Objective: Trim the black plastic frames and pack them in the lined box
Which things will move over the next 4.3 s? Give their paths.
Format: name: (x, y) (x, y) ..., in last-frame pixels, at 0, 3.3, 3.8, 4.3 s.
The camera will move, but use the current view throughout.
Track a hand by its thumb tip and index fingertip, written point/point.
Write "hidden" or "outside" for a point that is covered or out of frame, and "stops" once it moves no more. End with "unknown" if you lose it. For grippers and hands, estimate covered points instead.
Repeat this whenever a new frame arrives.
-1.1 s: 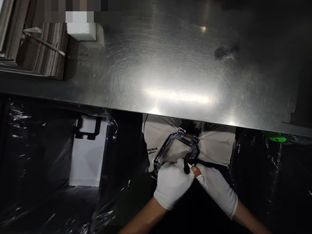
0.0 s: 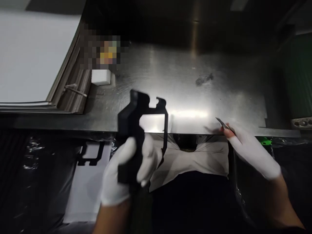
metal utility knife: (226, 126) (206, 113) stops

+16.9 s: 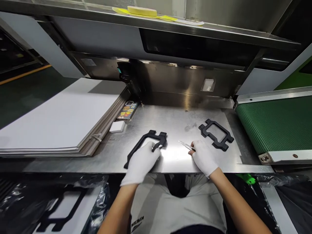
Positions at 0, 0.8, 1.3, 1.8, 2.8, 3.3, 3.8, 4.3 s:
black plastic frame: (146, 149) (166, 213) (169, 208) (169, 206) (139, 224) outside outside outside
metal utility knife: (188, 146) (172, 213) (169, 214) (171, 211) (160, 208) outside outside outside
left hand: (157, 149)/(156, 150) outside/(170, 204) (175, 227)/(177, 221) (174, 226)/(177, 220) (151, 213)/(152, 222) outside outside outside
right hand: (192, 151)/(192, 149) (175, 222)/outside (174, 223)/outside (174, 221)/outside (163, 218)/(161, 220) outside outside outside

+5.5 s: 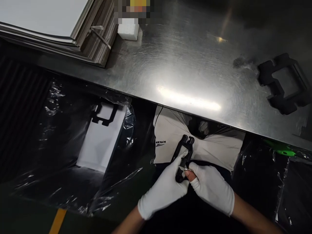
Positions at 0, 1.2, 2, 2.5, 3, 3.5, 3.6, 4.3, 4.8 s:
black plastic frame: (183, 158) (182, 153) (178, 152) (186, 126) (201, 74) (215, 72) (215, 71) (201, 92) (180, 103)
metal utility knife: (185, 170) (183, 167) (197, 164) (262, 123) (192, 106) (195, 103) (202, 95) (234, 94) (234, 95)
left hand: (186, 180)/(190, 158) (189, 171)/(188, 168) (184, 162)/(186, 166) unknown
right hand: (186, 170)/(188, 176) (185, 167)/(184, 172) (196, 165)/(199, 174) (261, 129)/(250, 133) (202, 109)/(200, 107) (206, 102)/(204, 104) (210, 98)/(208, 100) (230, 86)/(217, 76) (226, 101)/(215, 102)

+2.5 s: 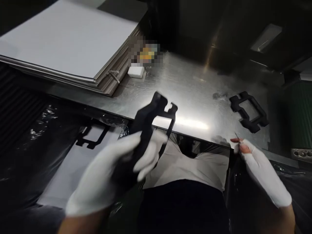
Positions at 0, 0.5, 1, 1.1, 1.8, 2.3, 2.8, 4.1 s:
black plastic frame: (179, 145) (190, 108) (198, 107) (198, 107) (189, 121) (176, 128) (159, 135) (145, 167)
metal utility knife: (239, 140) (184, 128) (187, 125) (192, 118) (215, 118) (215, 119) (215, 119) (206, 109)
right hand: (236, 145)/(231, 149) (192, 130)/(190, 129) (195, 125)/(194, 126) (198, 121)/(197, 123) (209, 114)/(201, 107) (209, 124)/(202, 125) (188, 130)/(187, 128) (206, 110)/(208, 109)

